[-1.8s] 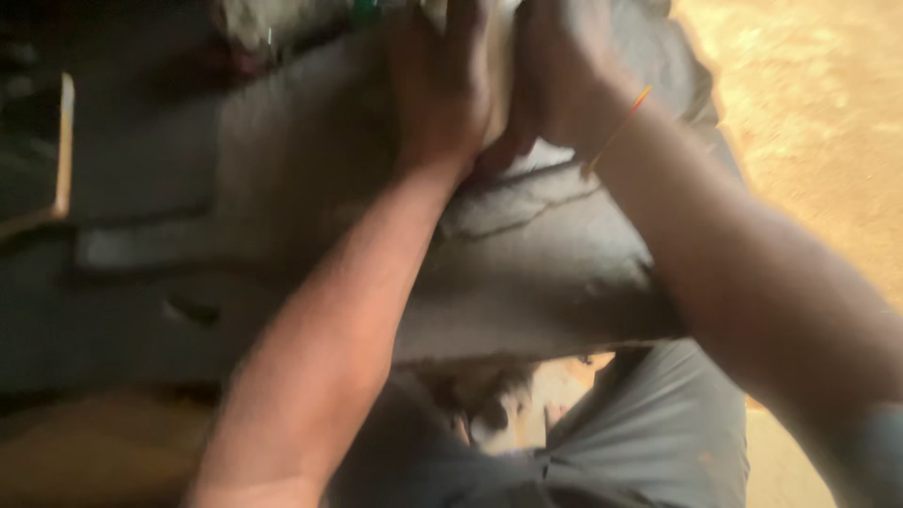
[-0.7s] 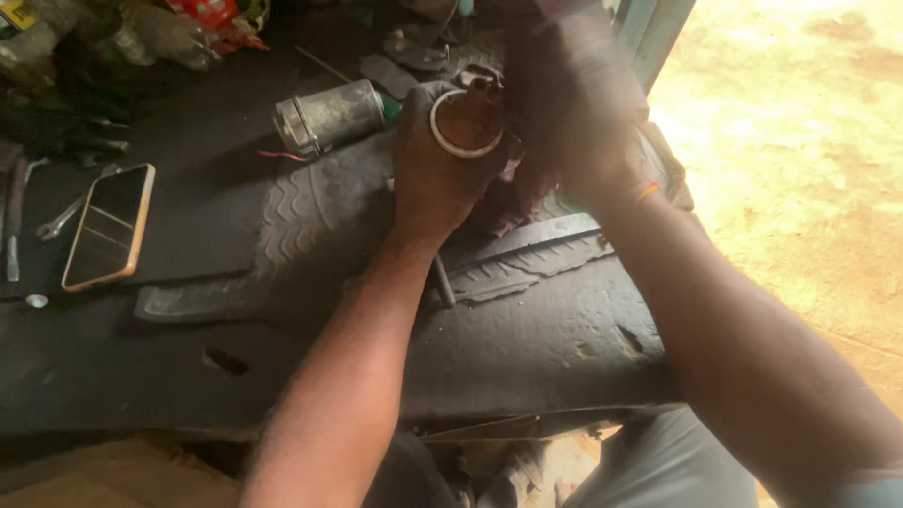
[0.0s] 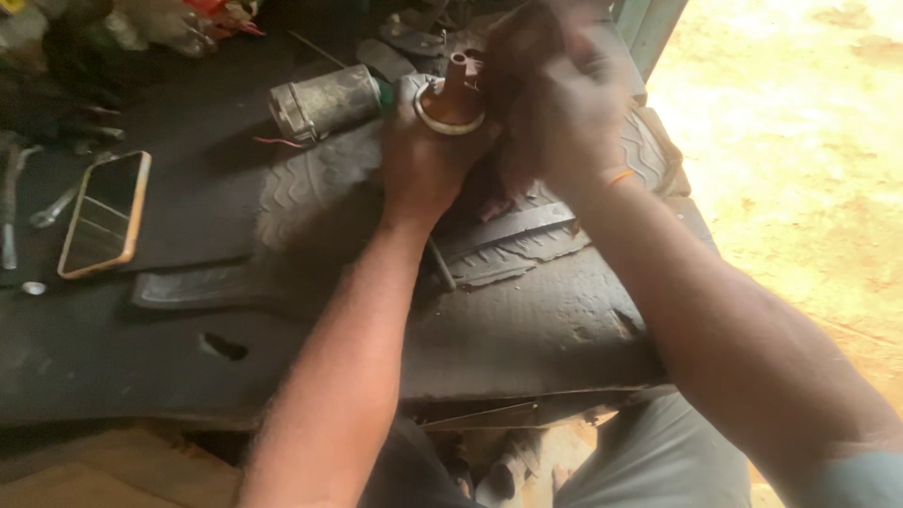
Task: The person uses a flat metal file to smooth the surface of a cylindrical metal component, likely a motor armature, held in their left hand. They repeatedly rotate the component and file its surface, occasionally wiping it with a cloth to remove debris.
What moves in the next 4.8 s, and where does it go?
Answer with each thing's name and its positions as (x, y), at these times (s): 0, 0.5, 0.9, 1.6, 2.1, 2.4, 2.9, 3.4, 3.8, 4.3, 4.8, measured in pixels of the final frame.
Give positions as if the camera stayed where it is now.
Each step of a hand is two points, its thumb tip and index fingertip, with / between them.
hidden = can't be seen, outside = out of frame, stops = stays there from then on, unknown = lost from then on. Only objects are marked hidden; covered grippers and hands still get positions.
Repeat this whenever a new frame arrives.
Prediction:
silver metal cylinder with shaft: (451, 110) (439, 124) (432, 127) (420, 122) (412, 130) (417, 130) (420, 132) (409, 125) (415, 127) (426, 131) (428, 127)
small terminal block with red wire: hidden hidden (477, 115) (460, 91) (481, 95) (482, 100) (487, 101) (460, 100) (478, 88) (476, 98) (468, 103)
maroon cloth: (515, 99) (432, 92) (536, 106) (533, 68) stops
left hand: (490, 121)/(455, 80) (467, 109)/(461, 94) (462, 100)/(432, 65) (409, 76)/(412, 52) (407, 78)/(402, 69) (409, 77)/(408, 67) (401, 73)/(407, 56) (394, 67)/(390, 54) (401, 74)/(388, 53) (416, 81)/(402, 60) (431, 77)/(373, 51)
right hand: (509, 52)/(515, 50) (469, 122)/(438, 89) outside (479, 106)/(462, 93) (513, 85)/(489, 56) (514, 93)/(485, 72) (517, 99)/(500, 98) (485, 104)/(472, 95) (482, 115)/(494, 78) (479, 132)/(499, 100) (463, 131)/(475, 119)

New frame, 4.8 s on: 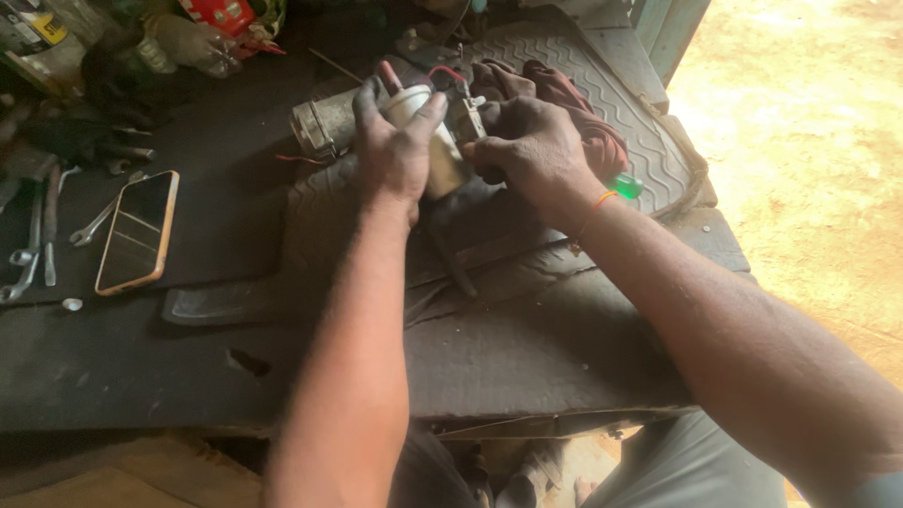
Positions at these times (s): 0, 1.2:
left hand: (435, 97)/(380, 74) (433, 118)/(426, 123)
right hand: (469, 149)/(480, 136) (475, 158)/(488, 120)

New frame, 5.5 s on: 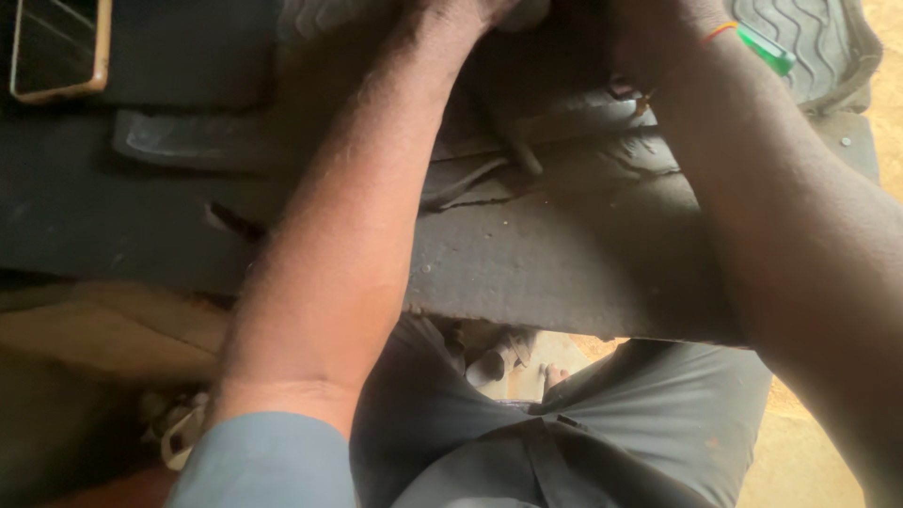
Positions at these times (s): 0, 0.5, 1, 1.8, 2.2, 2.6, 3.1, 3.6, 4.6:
maroon cloth: hidden hidden (568, 28) outside outside outside outside stops
dark-handled brush: (505, 127) (505, 127) (505, 127) (505, 127) (505, 127) (505, 127) (503, 109) outside outside
right hand: (574, 13)/(587, 25) outside/(582, 13) outside outside outside outside (481, 95)/(518, 31) outside outside

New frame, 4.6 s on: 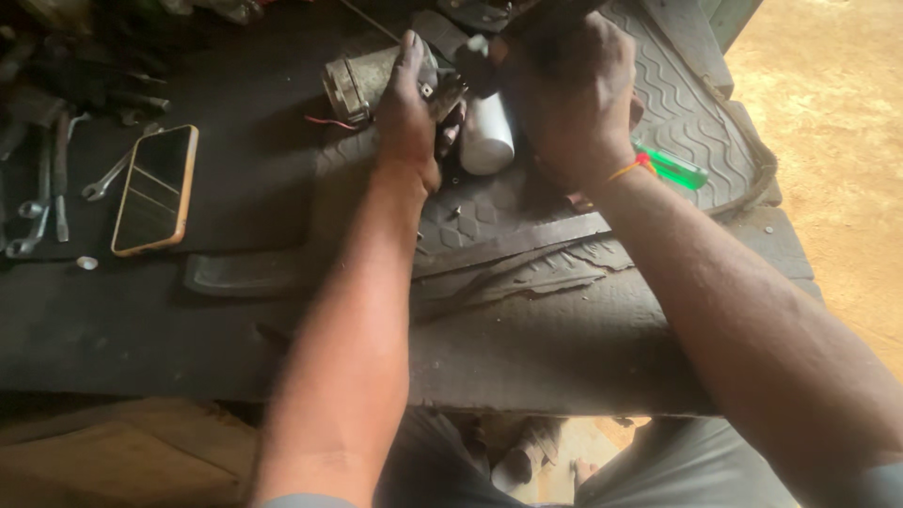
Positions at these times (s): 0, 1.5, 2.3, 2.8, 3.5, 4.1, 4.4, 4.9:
small terminal block with red wire: (442, 96) (430, 110) (465, 89) (462, 99) (460, 97) (456, 93) (459, 88) (454, 98)
dark-handled brush: (522, 35) (520, 61) (561, 23) (570, 20) (564, 19) (554, 27) (554, 34) (538, 53)
left hand: (405, 34)/(437, 61) (387, 32)/(425, 42) (443, 38)/(466, 89) (435, 29)/(449, 88) (447, 70)/(447, 30) (440, 47)/(460, 78) (453, 58)/(453, 36) (427, 54)/(439, 97)
right hand: (498, 48)/(501, 47) (473, 85)/(486, 76) (536, 11)/(547, 19) (536, 12)/(547, 17) (533, 19)/(536, 25) (517, 24)/(528, 37) (516, 47)/(519, 54) (496, 72)/(503, 82)

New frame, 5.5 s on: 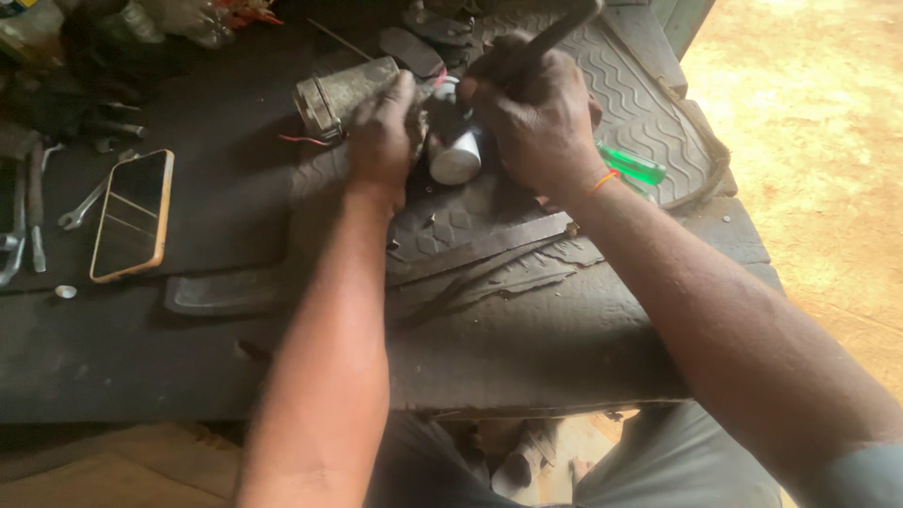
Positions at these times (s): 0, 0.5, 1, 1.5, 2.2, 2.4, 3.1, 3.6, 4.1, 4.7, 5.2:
small terminal block with red wire: (419, 116) (413, 126) (407, 124) (420, 122) (419, 115) (426, 111) (421, 108) (407, 107) (399, 115) (404, 113) (406, 108)
dark-handled brush: (519, 59) (508, 64) (505, 52) (543, 32) (537, 29) (516, 47) (504, 71) (499, 77) (469, 102) (472, 114) (474, 103)
left hand: (392, 77)/(415, 89) (400, 81)/(412, 94) (398, 76)/(414, 86) (418, 73)/(425, 88) (401, 68)/(420, 80) (411, 68)/(425, 89) (398, 81)/(417, 82) (387, 75)/(404, 86) (383, 75)/(396, 97) (384, 81)/(402, 82) (389, 79)/(408, 89)
right hand: (472, 82)/(474, 80) (459, 95)/(462, 78) (466, 80)/(471, 65) (498, 36)/(498, 42) (496, 25)/(503, 26) (476, 51)/(492, 59) (454, 87)/(467, 91) (434, 134)/(441, 117) (409, 129)/(413, 111) (422, 149)/(431, 135) (424, 128)/(430, 117)

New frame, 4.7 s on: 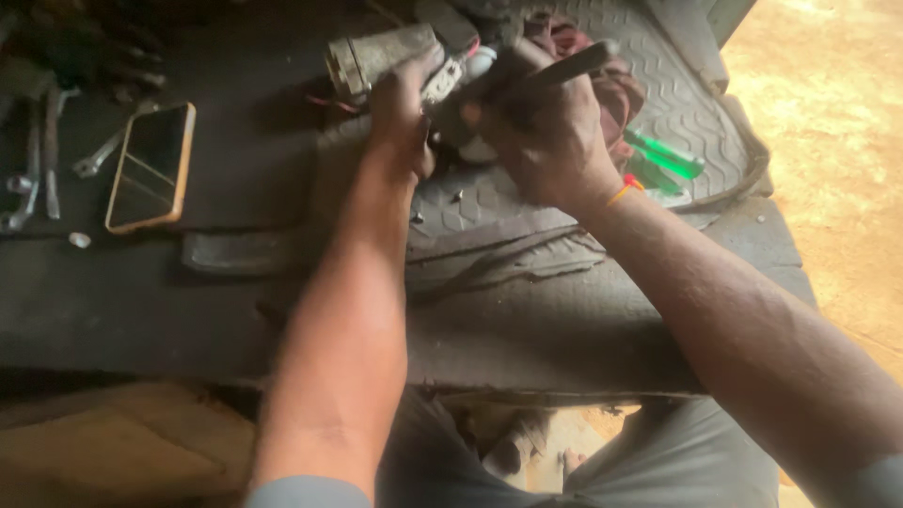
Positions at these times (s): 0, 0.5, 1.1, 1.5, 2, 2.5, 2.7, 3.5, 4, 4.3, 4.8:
small terminal block with red wire: (442, 83) (446, 77) (457, 84) (458, 87) (461, 76) (463, 69) (460, 67) (467, 80) (471, 66) (473, 61) (477, 67)
dark-handled brush: (525, 85) (529, 73) (578, 28) (618, 17) (587, 28) (587, 20) (574, 33) (631, 10) (631, 8) (604, 20) (615, 9)
left hand: (425, 47)/(443, 50) (431, 45)/(449, 57) (443, 26)/(458, 56) (464, 56)/(467, 58) (460, 41)/(477, 46) (455, 38)/(472, 43) (447, 44)/(462, 49) (481, 62)/(480, 59) (456, 35)/(467, 59) stops
right hand: (468, 119)/(479, 104) (473, 96)/(480, 84) (520, 34)/(532, 32) (562, 22)/(573, 25) (535, 23)/(539, 37) (543, 13)/(544, 26) (530, 34)/(540, 43) outside/(599, 0) outside (548, 9)/(556, 24) outside/(562, 4)

